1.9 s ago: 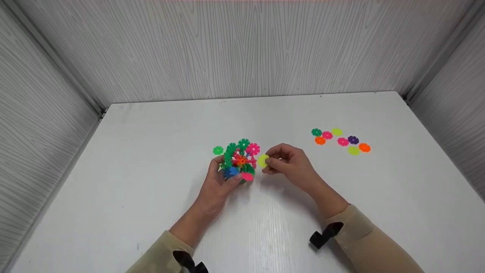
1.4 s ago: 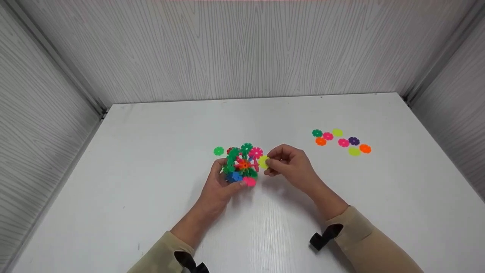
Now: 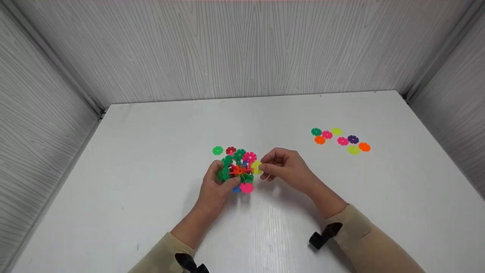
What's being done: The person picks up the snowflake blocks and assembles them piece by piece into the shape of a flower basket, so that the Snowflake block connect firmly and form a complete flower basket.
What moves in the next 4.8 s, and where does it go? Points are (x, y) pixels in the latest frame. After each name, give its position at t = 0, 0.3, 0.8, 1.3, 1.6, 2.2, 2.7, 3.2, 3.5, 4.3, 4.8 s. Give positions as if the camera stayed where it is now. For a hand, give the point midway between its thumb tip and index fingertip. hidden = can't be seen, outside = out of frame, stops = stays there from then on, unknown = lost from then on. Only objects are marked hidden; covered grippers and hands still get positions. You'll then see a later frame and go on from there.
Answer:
yellow snowflake block: (257, 167) (254, 165) (254, 166) (254, 165) (253, 166) (252, 163) (250, 161) (250, 159) (250, 157) (251, 153) (252, 153)
orange snowflake block: (320, 140) (319, 140) (319, 140) (315, 149) (304, 153) (260, 172) (256, 174) (254, 169) (255, 168) (258, 161) (259, 160)
right hand: (260, 160) (299, 136) (315, 138) (310, 144) (298, 149) (255, 168) (251, 168) (252, 169) (252, 167) (255, 160) (256, 158)

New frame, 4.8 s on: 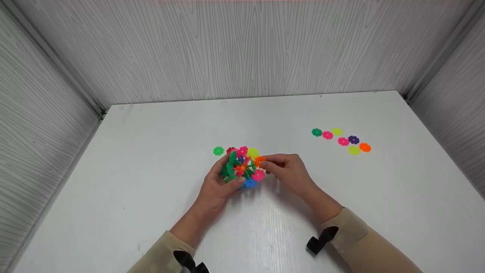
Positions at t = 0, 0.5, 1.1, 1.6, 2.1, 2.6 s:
multicolored snowflake block basket: (242, 168) (242, 168) (244, 169) (253, 174) (258, 180) hidden
yellow snowflake block: (252, 153) (252, 154) (254, 155) (261, 159) (266, 164) hidden
orange snowflake block: (259, 161) (258, 164) (259, 164) (268, 168) (273, 173) hidden
left hand: (236, 161) (235, 162) (235, 161) (240, 165) (241, 173) unknown
right hand: (257, 158) (257, 161) (257, 161) (265, 163) (271, 167) unknown

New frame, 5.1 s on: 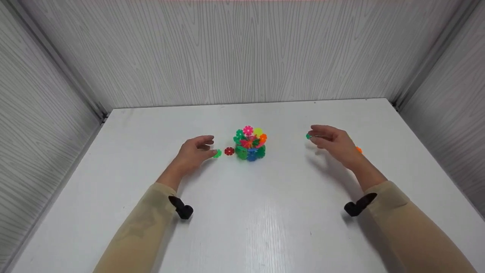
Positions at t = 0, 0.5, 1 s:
right hand: (308, 130) (338, 139) unknown

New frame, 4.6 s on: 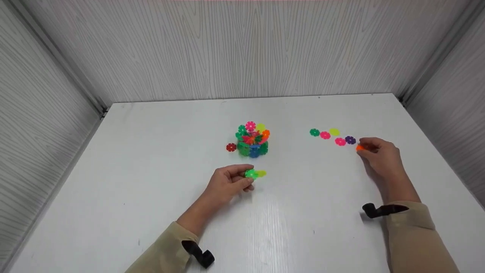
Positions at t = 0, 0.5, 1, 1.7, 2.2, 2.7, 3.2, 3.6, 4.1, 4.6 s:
light green snowflake block: (251, 174) (250, 173) (251, 173) hidden hidden hidden (244, 175) (239, 175) (237, 176) (235, 176)
yellow snowflake block: (261, 174) (261, 173) (262, 173) (260, 177) (255, 172) (255, 173) (254, 173) (252, 174) (249, 172) (248, 170)
orange snowflake block: (361, 148) (331, 147) (273, 170) (269, 174) (265, 171) (264, 172) (263, 172) (261, 173) (256, 170) (255, 167)
pink snowflake block: (340, 141) (340, 141) (340, 141) (340, 141) (340, 141) (339, 140) (339, 144) (310, 154) (267, 170) (266, 168)
right hand: (355, 142) (322, 144) (268, 165) (265, 169) (287, 151) (336, 136) (334, 140) (306, 150) (265, 168) (263, 168)

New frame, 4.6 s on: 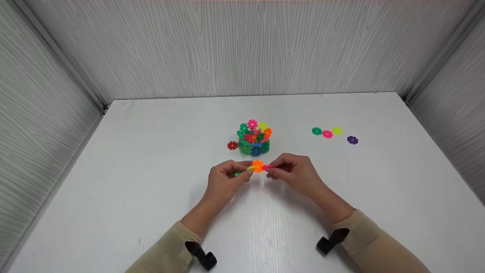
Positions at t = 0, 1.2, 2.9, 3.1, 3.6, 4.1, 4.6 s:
light green snowflake block: (236, 174) (247, 194) (241, 191) stops
yellow snowflake block: (249, 168) (251, 185) stops
orange snowflake block: (257, 166) (257, 177) stops
purple snowflake block: (352, 140) (352, 140) (319, 142) (293, 153) (271, 167) stops
right hand: (265, 166) (267, 167) (318, 139) (289, 150) (266, 163) stops

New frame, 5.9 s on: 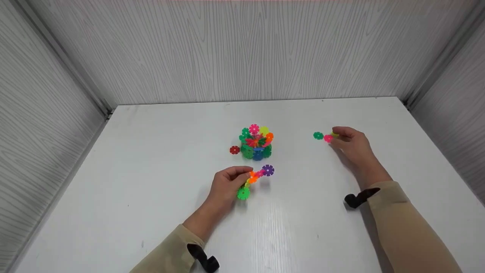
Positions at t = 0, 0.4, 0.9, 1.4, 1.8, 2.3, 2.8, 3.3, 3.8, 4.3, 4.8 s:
light green snowflake block: (243, 193) (244, 193) (246, 194) (253, 200) (259, 215) (256, 215) stops
yellow snowflake block: (248, 184) (248, 184) (250, 185) (254, 190) (257, 206) (254, 204) stops
orange snowflake block: (253, 177) (254, 178) (254, 177) (256, 181) (254, 196) (251, 195) stops
pink snowflake block: (261, 174) (261, 173) (261, 173) (262, 174) (257, 187) (254, 187) (255, 188) (254, 187) stops
purple snowflake block: (268, 170) (268, 170) (268, 168) (267, 167) (260, 177) (258, 178) (258, 179) (259, 179) (255, 177) stops
pink snowflake block: (328, 138) (327, 144) (301, 161) (271, 174) (264, 186) (270, 173) (267, 176) stops
yellow snowflake block: (336, 135) (336, 135) (336, 135) (336, 135) (336, 135) (336, 135) (336, 135) (336, 135) (336, 135) (336, 135) (334, 145)
left hand: (248, 168) (248, 168) (249, 168) (252, 171) (257, 175) (254, 176) (253, 176) stops
right hand: (328, 132) (323, 139) (297, 157) (269, 169) (262, 178) (267, 171) (264, 173) (264, 173) (293, 149) (334, 132) (328, 140)

